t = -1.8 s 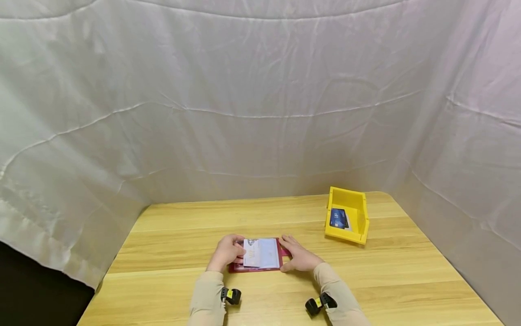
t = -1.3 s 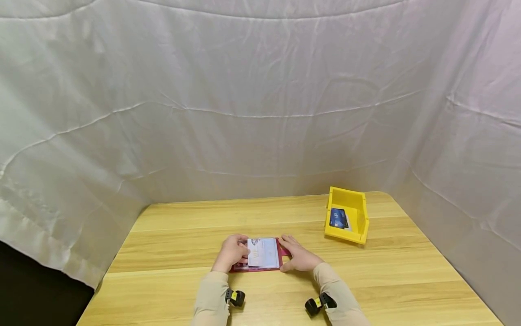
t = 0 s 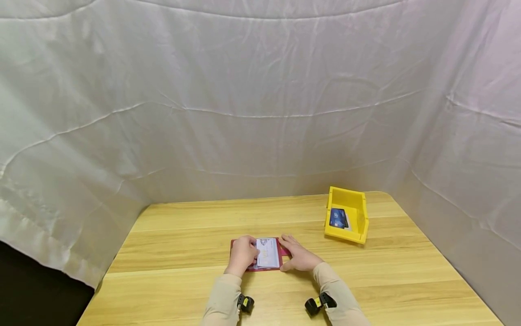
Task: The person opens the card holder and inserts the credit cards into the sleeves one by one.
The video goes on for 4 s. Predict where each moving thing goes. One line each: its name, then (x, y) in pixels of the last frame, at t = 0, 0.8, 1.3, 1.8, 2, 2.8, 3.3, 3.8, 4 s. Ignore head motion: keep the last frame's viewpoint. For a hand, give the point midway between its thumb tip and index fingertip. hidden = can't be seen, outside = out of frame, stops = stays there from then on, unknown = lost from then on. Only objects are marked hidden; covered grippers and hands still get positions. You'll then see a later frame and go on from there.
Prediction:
white credit card: (265, 252) (266, 252) (267, 248) (262, 249) (256, 250) (246, 254) stops
left hand: (259, 246) (265, 251) (270, 251) (266, 250) (259, 248) (237, 258) (239, 249) (240, 255) (240, 255)

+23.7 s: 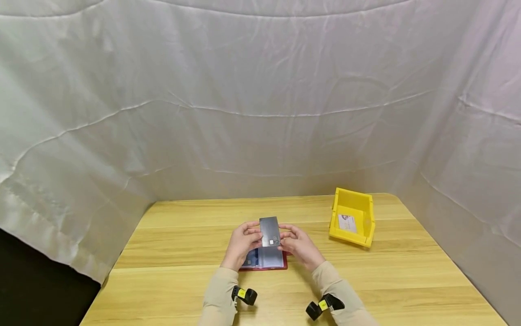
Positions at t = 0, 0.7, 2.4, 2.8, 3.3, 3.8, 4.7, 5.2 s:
black credit card: (269, 232) (250, 242) hidden (257, 250) stops
left hand: (262, 228) (243, 234) unknown
right hand: (282, 234) (283, 245) (283, 251) stops

